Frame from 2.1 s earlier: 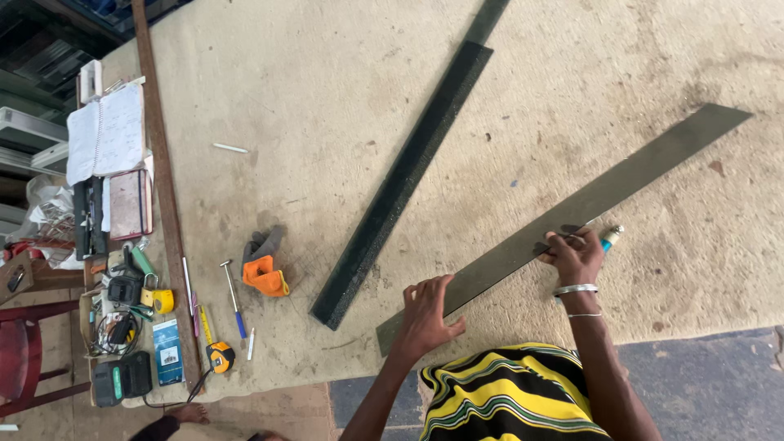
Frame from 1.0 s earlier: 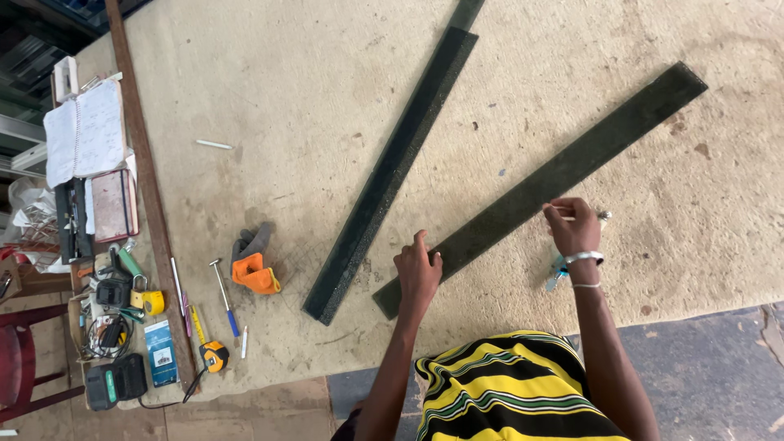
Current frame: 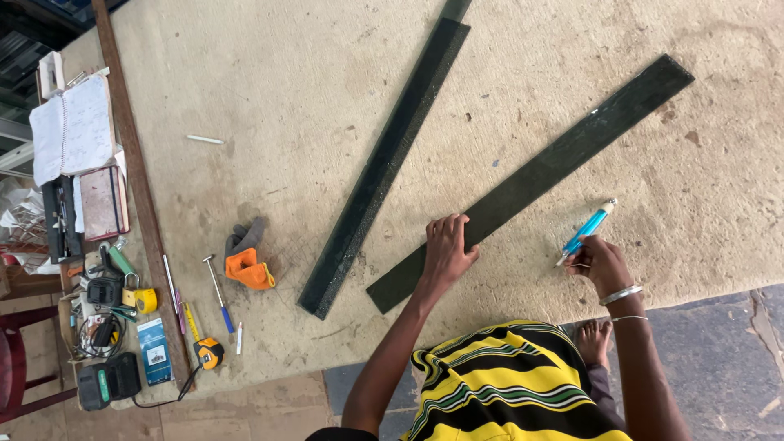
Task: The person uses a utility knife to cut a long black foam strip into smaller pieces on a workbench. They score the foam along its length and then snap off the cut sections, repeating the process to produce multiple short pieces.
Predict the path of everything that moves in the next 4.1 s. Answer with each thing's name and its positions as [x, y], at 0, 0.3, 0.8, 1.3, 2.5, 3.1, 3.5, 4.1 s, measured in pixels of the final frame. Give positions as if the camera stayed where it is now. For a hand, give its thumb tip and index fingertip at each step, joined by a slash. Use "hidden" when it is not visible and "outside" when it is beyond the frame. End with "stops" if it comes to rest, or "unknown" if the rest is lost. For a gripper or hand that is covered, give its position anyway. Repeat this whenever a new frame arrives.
long dark glass strip: [534, 181] [519, 202] [485, 235] [484, 231] [490, 234] stops
blue-handled cutter: [587, 230] [618, 228] [616, 240] [546, 229] [460, 142] [458, 125] [463, 119] [520, 177]
left hand: [475, 246]/[465, 217] [460, 265]/[452, 242] [421, 296]/[412, 274] [466, 272]/[448, 248] [473, 263]/[456, 246] stops
right hand: [588, 239]/[577, 249] [617, 235]/[598, 235] [603, 243]/[611, 232] [582, 234]/[587, 225] [563, 185]/[561, 174] [559, 186]/[553, 173] [558, 186]/[552, 175] [584, 212]/[580, 208]

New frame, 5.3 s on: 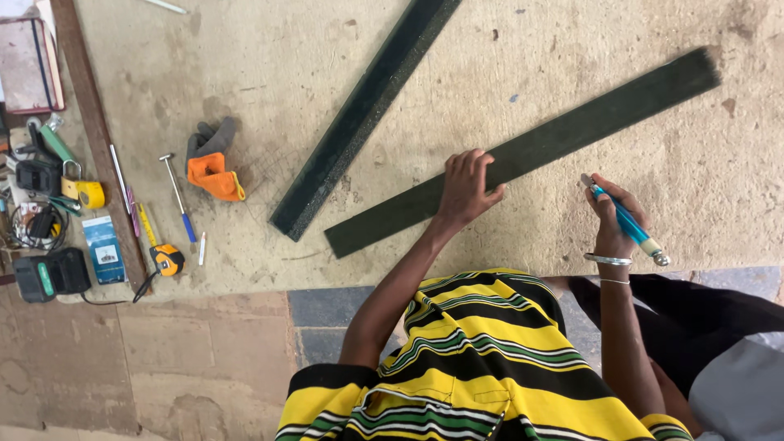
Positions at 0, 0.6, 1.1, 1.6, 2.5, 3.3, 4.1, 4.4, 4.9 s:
long dark glass strip: [524, 153] [544, 149] [539, 154] [541, 152] [547, 150] [560, 152] stops
blue-handled cutter: [625, 219] [582, 183] [574, 174] [571, 172] [608, 203] [590, 212] [553, 184] [549, 187] [554, 195]
left hand: [501, 187]/[489, 158] [476, 220]/[454, 192] [461, 222]/[439, 197] [461, 223]/[438, 198] [453, 217]/[435, 193] [470, 217]/[454, 191] [494, 200]/[478, 171] stops
right hand: [605, 194]/[600, 183] [560, 161]/[558, 144] [553, 154]/[549, 138] [550, 152]/[545, 139] [581, 188]/[577, 176] [565, 186]/[561, 177] [527, 161]/[522, 152] [526, 165]/[521, 156] [530, 172]/[526, 163]

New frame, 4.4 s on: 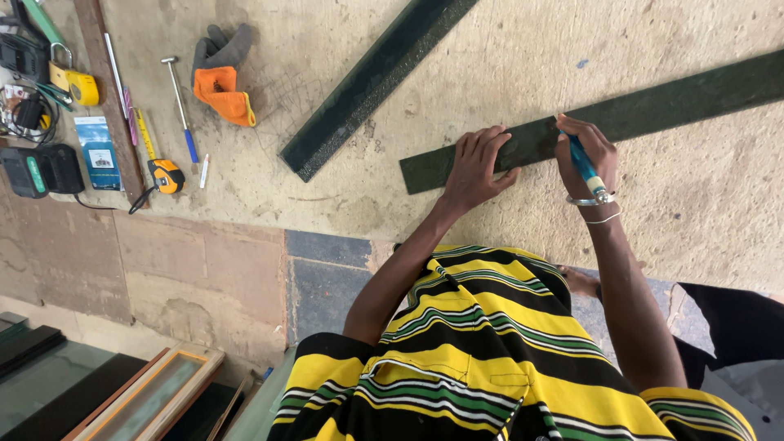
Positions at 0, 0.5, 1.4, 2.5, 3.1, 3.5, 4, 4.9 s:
long dark glass strip: [609, 120] [604, 124] [608, 131] [570, 141] [566, 142] [567, 140] [572, 139] [575, 137]
blue-handled cutter: [584, 165] [588, 175] [632, 212] [516, 185] [515, 187] [511, 188] [517, 209] [577, 209]
left hand: [516, 171]/[506, 136] [515, 172]/[506, 138] [498, 184]/[489, 143] [462, 190]/[436, 155] [461, 189]/[438, 156] [461, 188]/[438, 156] [462, 186]/[439, 155] [465, 189]/[447, 149]
right hand: [565, 137]/[561, 125] [567, 145]/[565, 135] [615, 181]/[608, 172] [495, 163]/[491, 152] [496, 164]/[491, 152] [493, 161]/[490, 150] [500, 180]/[499, 173] [561, 184]/[550, 183]

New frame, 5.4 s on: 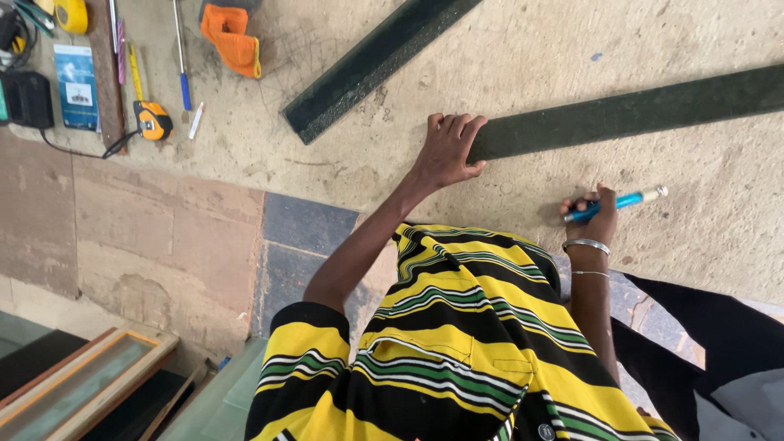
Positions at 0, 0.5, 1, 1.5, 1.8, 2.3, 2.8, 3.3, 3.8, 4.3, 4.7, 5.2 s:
long dark glass strip: [616, 116] [629, 99] [621, 99] [621, 100] [657, 94] [671, 99] [671, 99] [690, 96] [684, 77] [679, 81] [672, 80] [672, 78]
blue-handled cutter: [615, 205] [552, 185] [530, 163] [530, 161] [532, 162] [539, 172] [549, 185] [545, 184] [588, 158] [586, 140] [578, 141] [571, 142]
small dark glass rectangle: hidden hidden hidden hidden [496, 121] [464, 116] [450, 116] stops
left hand: [482, 167]/[483, 120] [480, 150]/[487, 96] [482, 150]/[486, 100] [484, 150]/[488, 101] [489, 149]/[488, 99] [460, 136]/[452, 88] [548, 140]/[549, 77] [564, 138]/[591, 80] [549, 119]/[585, 48] [540, 123]/[577, 56] [537, 123]/[572, 57] [535, 122]/[571, 55]
right hand: [605, 185]/[592, 197] [549, 208]/[552, 193] [530, 184]/[527, 169] [528, 183]/[526, 167] [528, 183]/[526, 168] [541, 194]/[537, 183] [552, 203]/[549, 194] [549, 202]/[545, 190] [584, 179]/[578, 169] [577, 161]/[575, 147] [569, 164]/[567, 151] [563, 163]/[563, 153]

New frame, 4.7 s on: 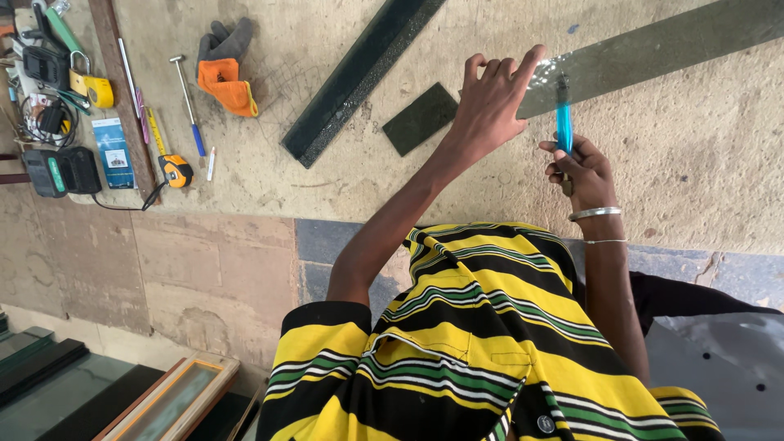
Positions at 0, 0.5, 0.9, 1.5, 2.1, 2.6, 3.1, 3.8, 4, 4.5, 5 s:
long dark glass strip: [643, 54] [643, 52] [643, 53] [676, 54] [676, 54] [676, 54] [710, 36] [698, 42] [690, 40] [688, 44] [682, 44]
blue-handled cutter: [565, 129] [559, 130] [561, 131] [558, 139] [545, 153] [582, 163] [625, 158] [614, 122] [613, 114] [613, 119] [600, 120]
small dark glass rectangle: hidden hidden hidden [529, 77] [438, 106] [437, 99] stops
left hand: [521, 117]/[539, 48] [520, 116]/[537, 46] [515, 111]/[535, 48] [513, 104]/[528, 33] [446, 130]/[429, 76] [549, 117]/[551, 54] [582, 105]/[595, 41] [570, 112]/[591, 43] [566, 113]/[588, 42] [564, 116]/[584, 49] [565, 115]/[581, 48]
right hand: [558, 152]/[556, 140] [553, 152]/[552, 142] [556, 153]/[553, 142] [553, 163]/[549, 153] [544, 177]/[542, 164] [576, 187]/[575, 176] [614, 179]/[622, 170] [601, 138]/[599, 129] [599, 129]/[598, 119] [600, 134]/[599, 123] [590, 133]/[587, 121]

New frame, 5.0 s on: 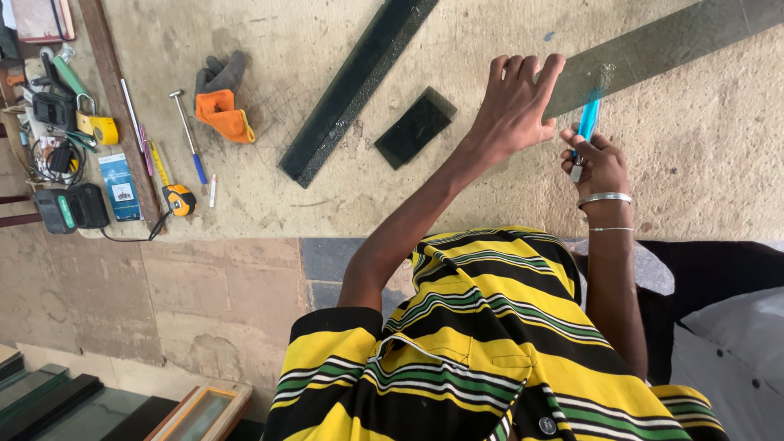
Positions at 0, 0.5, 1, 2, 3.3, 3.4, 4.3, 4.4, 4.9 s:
long dark glass strip: [658, 47] [659, 41] [684, 36] outside outside outside [689, 19] stops
blue-handled cutter: [587, 125] [599, 113] [597, 114] [574, 133] [621, 132] [616, 133] [630, 91] stops
left hand: [549, 123]/[557, 59] [549, 122]/[558, 58] [549, 125]/[556, 63] [419, 139]/[392, 102] [624, 76]/[636, 7] [624, 69]/[635, 3] [615, 101]/[619, 20] stops
right hand: [577, 138]/[574, 127] [588, 135]/[585, 120] [584, 140]/[580, 125] [565, 155]/[560, 146] [611, 156]/[605, 142] [605, 157]/[601, 143] [609, 118]/[604, 107] [611, 113]/[606, 101] [605, 120]/[602, 110]

